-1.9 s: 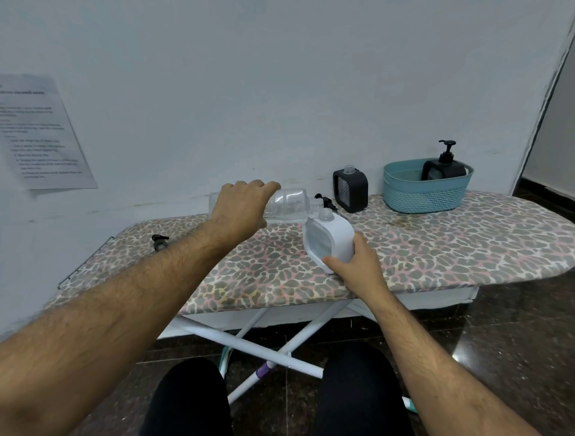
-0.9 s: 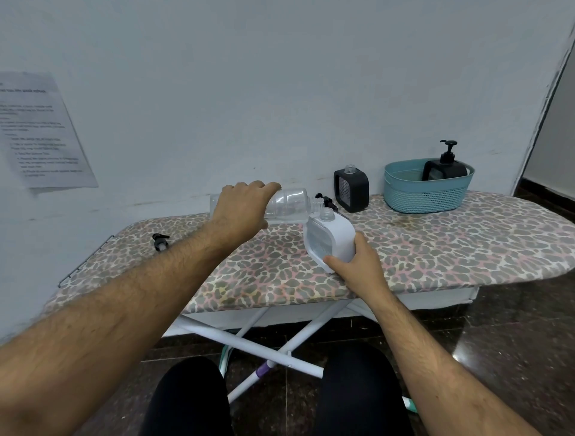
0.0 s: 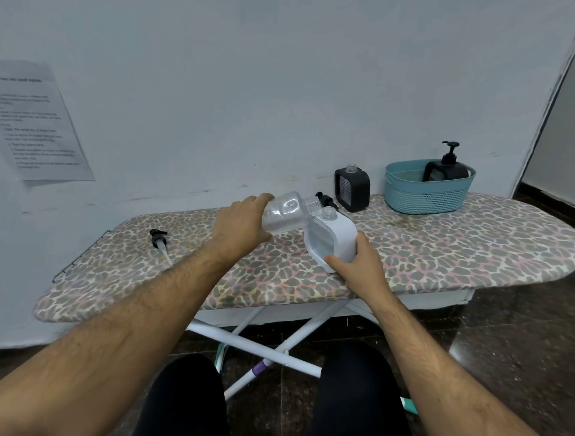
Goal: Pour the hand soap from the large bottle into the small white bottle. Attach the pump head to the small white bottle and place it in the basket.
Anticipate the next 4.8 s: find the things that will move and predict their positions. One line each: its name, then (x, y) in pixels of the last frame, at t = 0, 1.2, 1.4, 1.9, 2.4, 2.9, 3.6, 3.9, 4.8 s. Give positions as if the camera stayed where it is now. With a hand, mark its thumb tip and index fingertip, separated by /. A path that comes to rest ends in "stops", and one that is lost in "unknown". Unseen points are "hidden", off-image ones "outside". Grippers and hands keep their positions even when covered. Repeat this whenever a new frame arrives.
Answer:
large clear plastic bottle: (270, 218) (178, 221) (185, 217) stops
small white square bottle: (331, 240) (330, 239) (329, 240) (329, 239) (329, 239) (313, 239) (253, 245) (249, 242) (250, 240)
left hand: (272, 232)/(269, 193) (194, 218)/(164, 209) (202, 215)/(174, 205) (208, 225)/(170, 212) (186, 224)/(170, 218) (244, 237)/(239, 224) (246, 242)/(233, 228) (247, 238)/(233, 226) (249, 245)/(240, 228)
right hand: (326, 255)/(343, 234) (326, 252)/(344, 230) (326, 252)/(344, 230) (326, 252)/(343, 233) (322, 253)/(346, 237) (317, 249)/(331, 227) (268, 250)/(265, 226) (278, 205)/(270, 199) (264, 209)/(259, 208)

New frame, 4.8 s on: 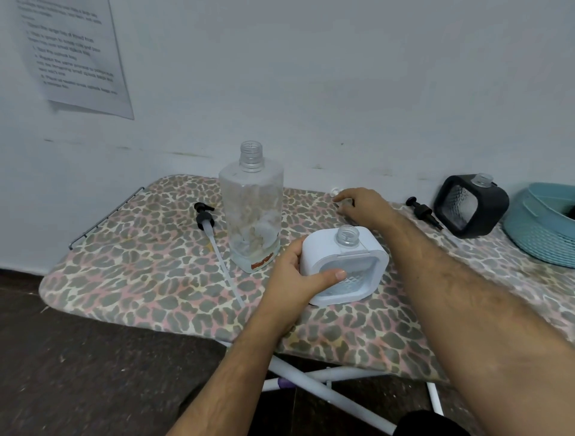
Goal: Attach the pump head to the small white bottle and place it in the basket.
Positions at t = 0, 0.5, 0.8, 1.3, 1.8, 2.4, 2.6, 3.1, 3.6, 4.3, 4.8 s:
white pump head: (343, 198) (357, 200) (361, 189) (401, 132) (367, 186) (355, 209) (355, 212) (350, 223) stops
right hand: (342, 207)/(334, 203) (353, 204)/(353, 187) (356, 196)/(355, 186) (393, 133)/(409, 116) (361, 184)/(376, 174) (353, 213)/(362, 181) (353, 218)/(357, 190) (341, 235)/(348, 221) (350, 238)/(368, 185) (353, 233)/(359, 183) (345, 234)/(353, 192)

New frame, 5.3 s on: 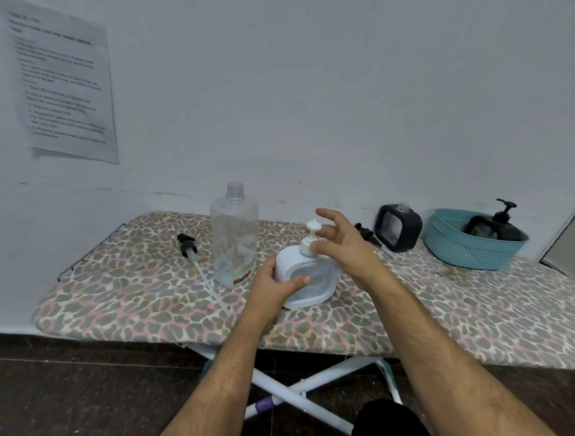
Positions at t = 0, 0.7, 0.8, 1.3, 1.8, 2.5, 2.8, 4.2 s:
small white square bottle: (307, 277) (307, 277) (307, 276) (307, 277) (307, 277) (306, 277) (307, 278) (331, 273)
white pump head: (311, 242) (311, 243) (311, 242) (311, 244) (311, 244) (311, 244) (312, 243) (338, 237)
left hand: (312, 279)/(296, 255) (312, 280)/(297, 256) (312, 280)/(297, 256) (312, 280)/(297, 257) (312, 280)/(296, 256) (312, 279)/(295, 256) (312, 280)/(296, 257) (317, 268)/(314, 245)
right hand: (308, 246)/(313, 213) (306, 247)/(315, 208) (311, 248)/(315, 210) (309, 250)/(310, 213) (308, 251)/(304, 225) (304, 254)/(305, 236) (302, 252)/(302, 237) (354, 278)/(347, 255)

